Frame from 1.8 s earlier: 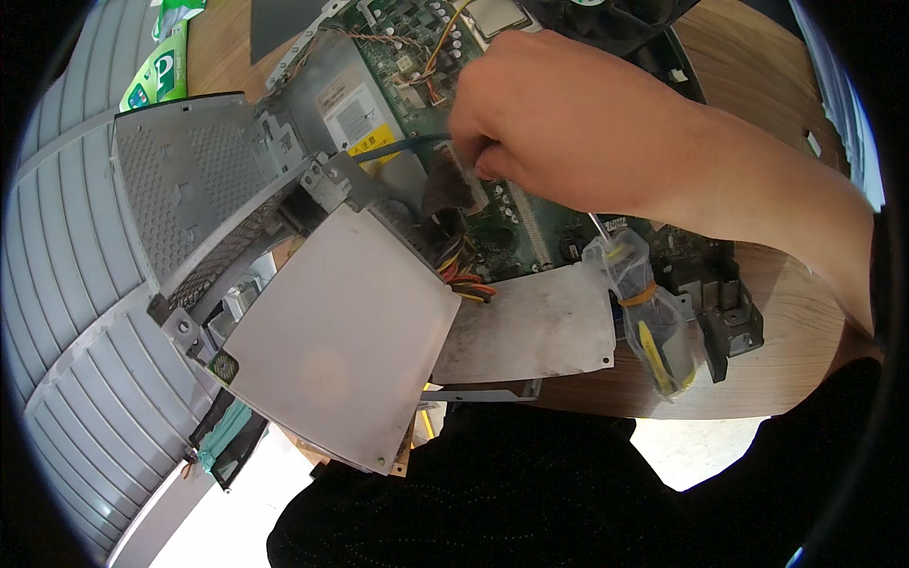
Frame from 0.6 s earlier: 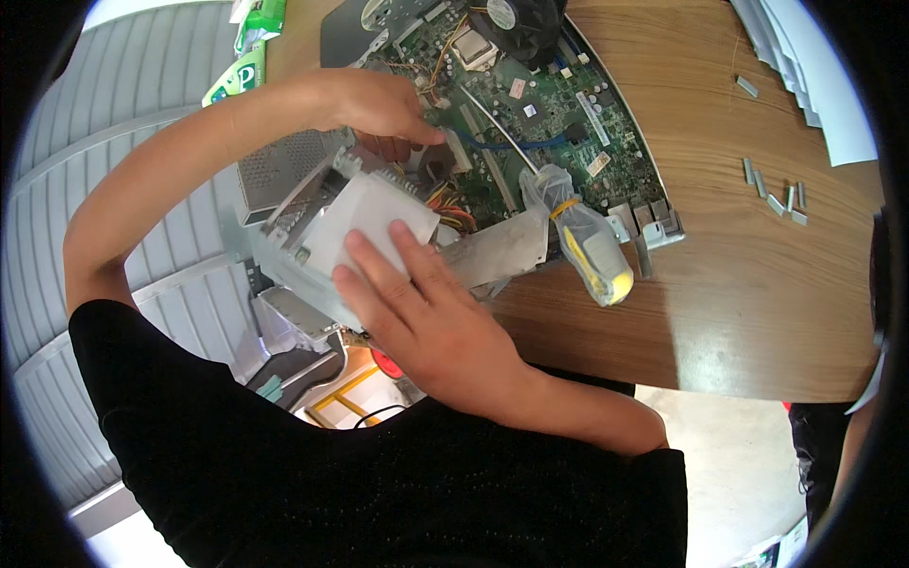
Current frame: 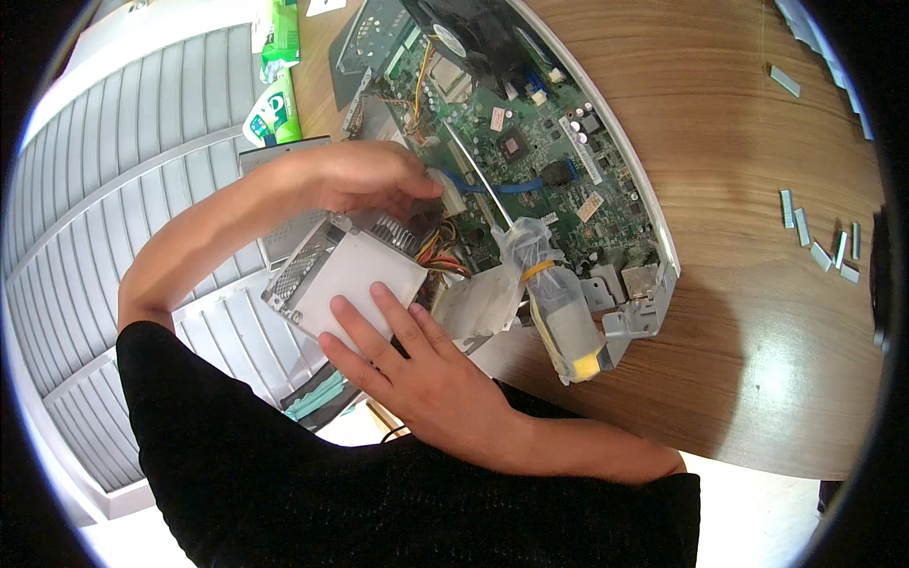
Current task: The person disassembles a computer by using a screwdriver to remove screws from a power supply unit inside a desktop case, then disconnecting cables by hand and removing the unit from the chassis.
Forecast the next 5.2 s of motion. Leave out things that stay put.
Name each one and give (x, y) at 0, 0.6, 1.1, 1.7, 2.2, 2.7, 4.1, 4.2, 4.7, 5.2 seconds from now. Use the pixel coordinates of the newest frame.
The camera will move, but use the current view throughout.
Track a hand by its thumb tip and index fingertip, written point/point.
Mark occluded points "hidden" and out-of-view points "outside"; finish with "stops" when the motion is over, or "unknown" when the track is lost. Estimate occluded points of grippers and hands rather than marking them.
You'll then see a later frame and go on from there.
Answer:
grey metal power supply unit: (355, 284) (350, 290) (349, 296) (350, 287) (349, 293) (350, 303) (354, 294) (355, 296) stops
left hand: (443, 186)/(434, 202) (444, 195)/(433, 205) (444, 197)/(432, 209) (424, 200)/(401, 212) (435, 202)/(413, 213) (441, 230)/(407, 191) (428, 188)/(432, 167) (428, 189)/(435, 168) (426, 194)/(431, 174) (415, 198)/(436, 178)
right hand: (381, 381)/(331, 328) (378, 393)/(326, 335) (383, 384)/(327, 339) (383, 375)/(332, 331) (382, 379)/(328, 337) (386, 375)/(331, 334) (388, 386)/(332, 339) (391, 381)/(335, 340) (386, 386)/(331, 339) (385, 395)/(331, 351)

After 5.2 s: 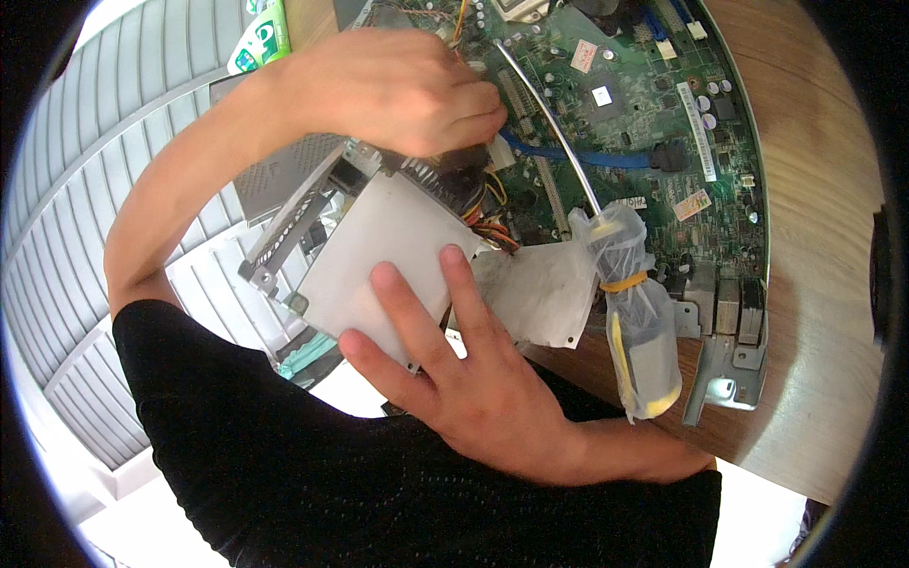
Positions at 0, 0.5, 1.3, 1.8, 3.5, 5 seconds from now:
grey metal power supply unit: (372, 256) (420, 228) (426, 250) (392, 248) (411, 250) (399, 239)
left hand: (449, 126)/(478, 103) (469, 148)/(450, 128) (384, 161)/(411, 168) (291, 351)/(350, 204) (274, 335)/(351, 244) (480, 99)/(475, 116)
right hand: (411, 371)/(348, 325) (544, 345)/(492, 278) (553, 135)/(501, 80) (571, 139)/(518, 83) (530, 124)/(521, 114) (626, 320)/(635, 281)

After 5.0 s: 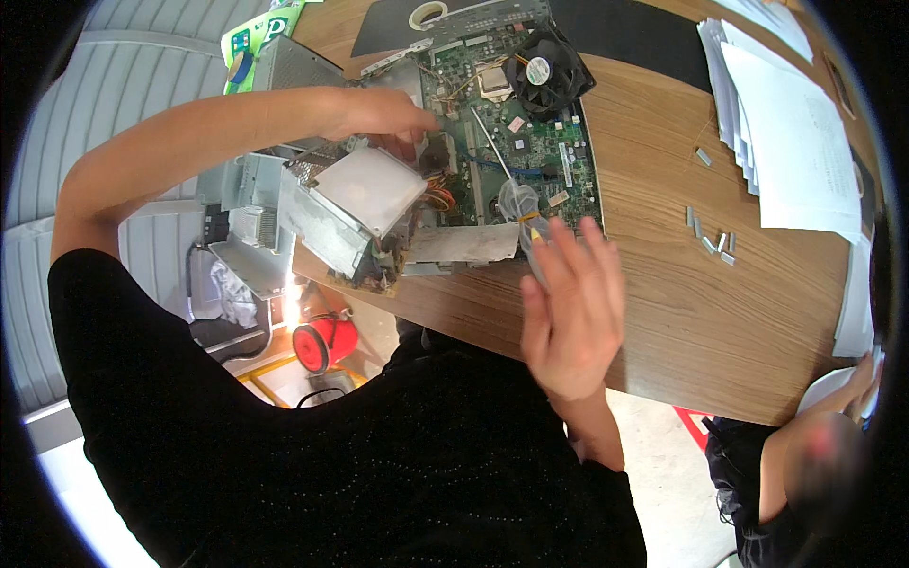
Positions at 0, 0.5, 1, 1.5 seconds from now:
left hand: (438, 138)/(422, 152) (442, 164)/(420, 174) (427, 166)/(412, 174) (427, 162)/(416, 173)
right hand: (529, 281)/(540, 243) (539, 261)/(538, 231) stops

